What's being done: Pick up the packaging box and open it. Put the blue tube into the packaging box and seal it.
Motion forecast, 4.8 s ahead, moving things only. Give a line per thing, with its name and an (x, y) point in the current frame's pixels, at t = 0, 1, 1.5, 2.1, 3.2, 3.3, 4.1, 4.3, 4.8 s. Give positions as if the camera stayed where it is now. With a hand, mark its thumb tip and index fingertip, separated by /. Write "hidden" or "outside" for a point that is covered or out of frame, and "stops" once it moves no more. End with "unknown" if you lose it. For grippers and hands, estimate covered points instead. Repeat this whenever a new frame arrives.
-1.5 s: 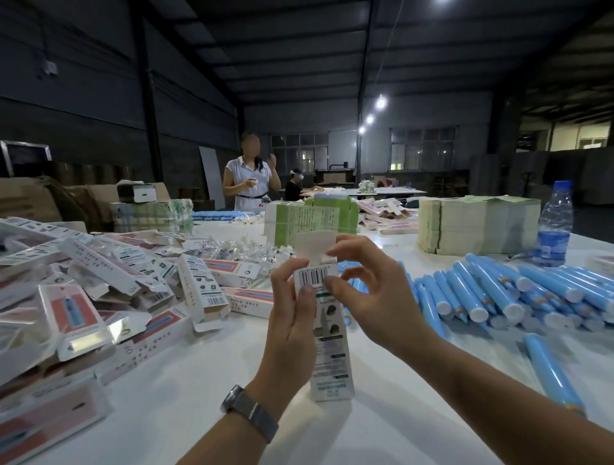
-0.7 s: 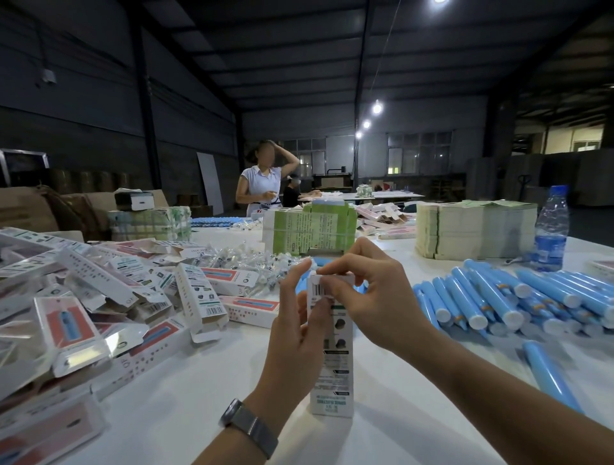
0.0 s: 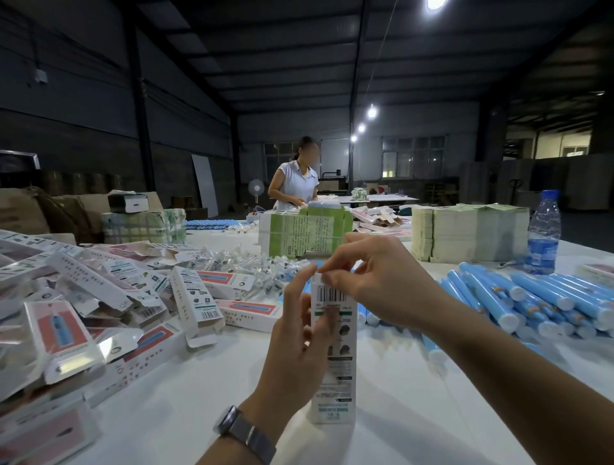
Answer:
white and pink packaging box: (333, 347) (427, 336) outside hidden hidden hidden hidden hidden hidden
white and pink packaging box: (197, 304) (197, 304) (197, 304) (197, 304) (176, 300) (216, 301) (256, 308) (249, 306) (252, 317)
blue tube with orange ring: hidden hidden hidden hidden hidden hidden (336, 296) (332, 277) (291, 248)
left hand: (333, 310)/(322, 265) (291, 299)/(291, 264) (299, 301)/(310, 291) (277, 312)/(287, 298) (217, 319)/(223, 300) (227, 312)/(228, 276) (286, 308)/(254, 281) (276, 310)/(246, 280) (277, 317)/(250, 281)
right hand: (319, 270)/(317, 275) (384, 279)/(385, 268) outside (295, 311)/(281, 305) (284, 329)/(273, 320) (290, 323)/(281, 314) (336, 311)/(333, 304) (345, 258)/(345, 261) (313, 211)/(304, 221)

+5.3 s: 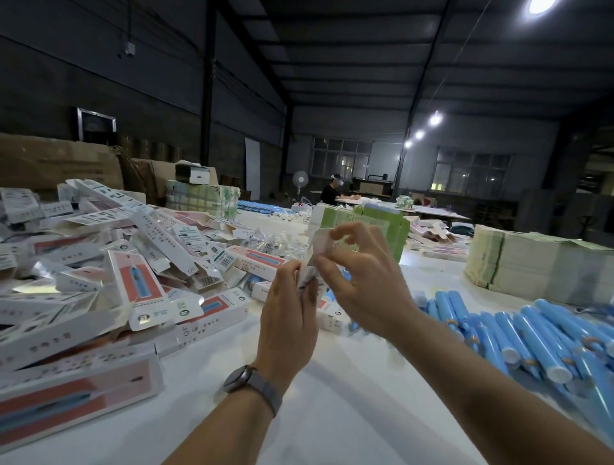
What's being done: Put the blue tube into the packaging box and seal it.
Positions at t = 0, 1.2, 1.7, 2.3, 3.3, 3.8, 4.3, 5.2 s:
white and pink packaging box: (305, 283) (283, 286) (326, 295) (349, 329) (351, 349) (364, 343) (353, 337) (337, 314)
small clear plastic packet: hidden (361, 224) (340, 262) hidden hidden hidden hidden hidden
left hand: (313, 279)/(306, 265) (290, 278)/(281, 274) (331, 293)/(321, 281) (346, 291)/(325, 259) (354, 294)/(347, 256) (386, 335)/(355, 251) (376, 333)/(357, 254) (337, 267)/(335, 268)
right hand: (318, 258)/(317, 258) (351, 224)/(347, 230) (343, 257)/(351, 246) (349, 276)/(352, 247) (355, 272)/(353, 275) (355, 272)/(356, 275) (348, 267)/(357, 283) (319, 294)/(315, 260)

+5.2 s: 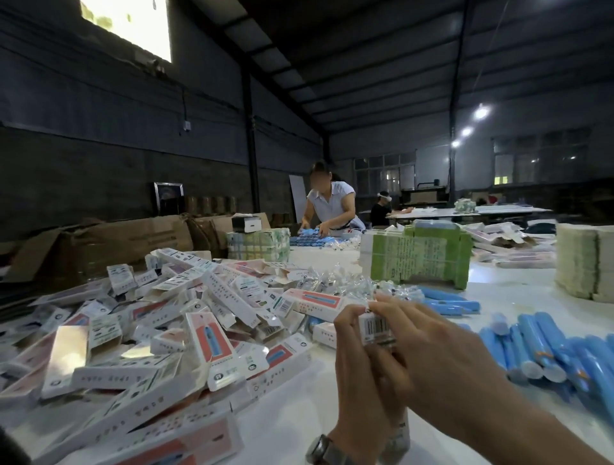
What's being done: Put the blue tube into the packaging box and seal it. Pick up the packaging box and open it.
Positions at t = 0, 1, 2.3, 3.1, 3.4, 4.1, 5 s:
white and pink packaging box: (384, 379) (421, 359) hidden hidden hidden hidden hidden
white and pink packaging box: (231, 299) (231, 299) (231, 299) (231, 299) (278, 311) (467, 355) (457, 354)
blue tube with orange ring: hidden hidden hidden hidden hidden outside (607, 273)
left hand: (384, 316)/(386, 311) (364, 320)/(357, 283) (528, 406)/(572, 413) (269, 365)/(283, 341) (326, 300)/(338, 283) (488, 343)/(463, 319) (483, 361)/(458, 350)
right hand: (370, 345)/(362, 307) (370, 301)/(376, 268) outside (404, 414)/(386, 390) (403, 399)/(395, 367) (482, 367)/(485, 348) (547, 263)/(563, 249)

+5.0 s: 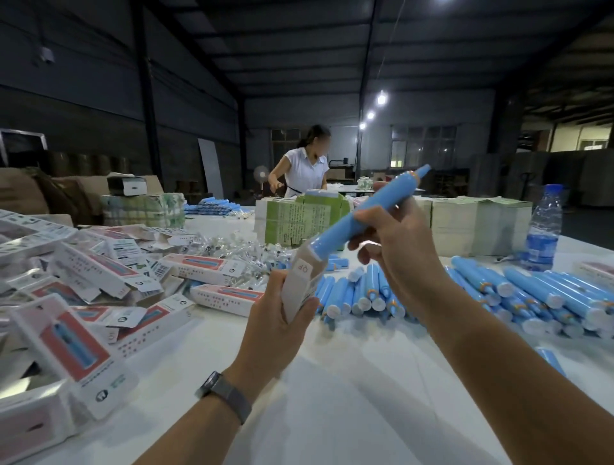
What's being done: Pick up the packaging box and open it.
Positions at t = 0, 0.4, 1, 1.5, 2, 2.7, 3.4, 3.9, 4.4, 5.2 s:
white and pink packaging box: (296, 292) (281, 291) (251, 281) (184, 272) (207, 273) (246, 287) (275, 288) (296, 321) (306, 327) (302, 335)
blue tube with orange ring: (369, 211) (299, 235) hidden hidden hidden hidden hidden hidden hidden hidden
left hand: (316, 296)/(296, 289) (301, 290)/(287, 283) (276, 280)/(262, 270) (206, 271)/(188, 268) (221, 274)/(207, 263) (267, 285)/(254, 290) (288, 289)/(275, 276) (309, 294)/(290, 256) (302, 283)/(300, 251) (309, 288)/(304, 251)
right hand: (355, 211)/(367, 200) (290, 249)/(316, 189) (261, 238)/(264, 259) (261, 273)/(243, 268) (247, 265)/(243, 271) (279, 213)/(269, 206) (278, 247)/(284, 234) (297, 263)/(296, 248) (314, 267)/(319, 222) (310, 259)/(305, 259)

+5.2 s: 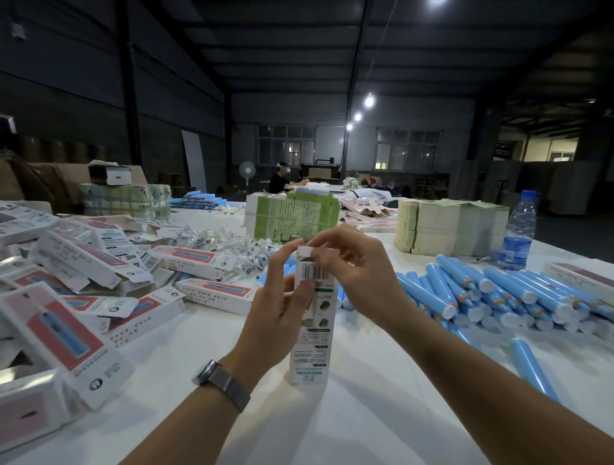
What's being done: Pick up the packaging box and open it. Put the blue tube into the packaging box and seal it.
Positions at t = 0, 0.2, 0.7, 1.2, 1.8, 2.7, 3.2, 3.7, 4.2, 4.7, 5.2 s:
white and pink packaging box: (313, 319) (311, 317) (312, 318) (315, 319) (315, 318) (405, 340) outside outside hidden hidden hidden
white and pink packaging box: (62, 339) (62, 339) (62, 339) (62, 339) (62, 339) (62, 339) (62, 339) (62, 339) (62, 339) (75, 329) (266, 289)
left hand: (312, 278)/(308, 243) (310, 280)/(308, 244) (306, 279)/(304, 261) (305, 276)/(308, 258) (302, 273)/(309, 260) (341, 296)/(332, 238) (298, 294)/(302, 276) (299, 302)/(303, 290) (201, 301)/(212, 278) (123, 324)/(131, 300) (251, 286)/(265, 281)
right hand: (313, 251)/(308, 250) (312, 253)/(308, 253) (312, 256)/(317, 256) (315, 260)/(314, 254) (316, 262)/(311, 257) (351, 283)/(376, 215) outside (523, 307)/(507, 299) (270, 311)/(267, 300) (253, 327)/(249, 311) (269, 307)/(274, 265)

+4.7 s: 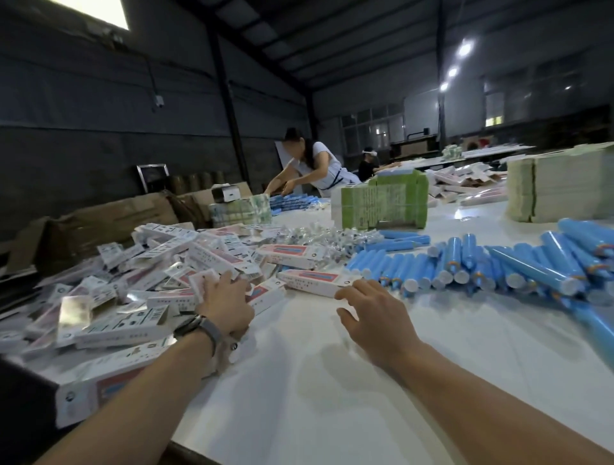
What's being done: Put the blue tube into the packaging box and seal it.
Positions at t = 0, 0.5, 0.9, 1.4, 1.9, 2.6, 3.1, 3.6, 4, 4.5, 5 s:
white and pink packaging box: (213, 307) (332, 267) (331, 258) (285, 279) (288, 278) (299, 263) (290, 246) (279, 247) (259, 252) (244, 247) (259, 253)
blue tube with orange ring: hidden hidden (410, 269) (410, 270) (411, 269) (373, 172) (342, 191) hidden hidden hidden hidden
left hand: (244, 305)/(248, 288) (333, 271)/(344, 266) (356, 265)/(355, 256) (299, 252)/(328, 246) (332, 261)/(336, 250) (342, 266)/(342, 266) (345, 259)/(336, 261) (339, 267)/(323, 252) (301, 268)/(282, 254) (298, 264)/(279, 248) (311, 267)/(295, 252)
right hand: (338, 306)/(334, 293) (344, 287)/(346, 250) (356, 276)/(347, 248) (411, 283)/(413, 291) (427, 271)/(424, 274) (364, 191)/(355, 195) (322, 213)/(333, 202) (315, 231)/(319, 225) (338, 246)/(332, 243) (323, 267)/(323, 269) (309, 205)/(306, 186)

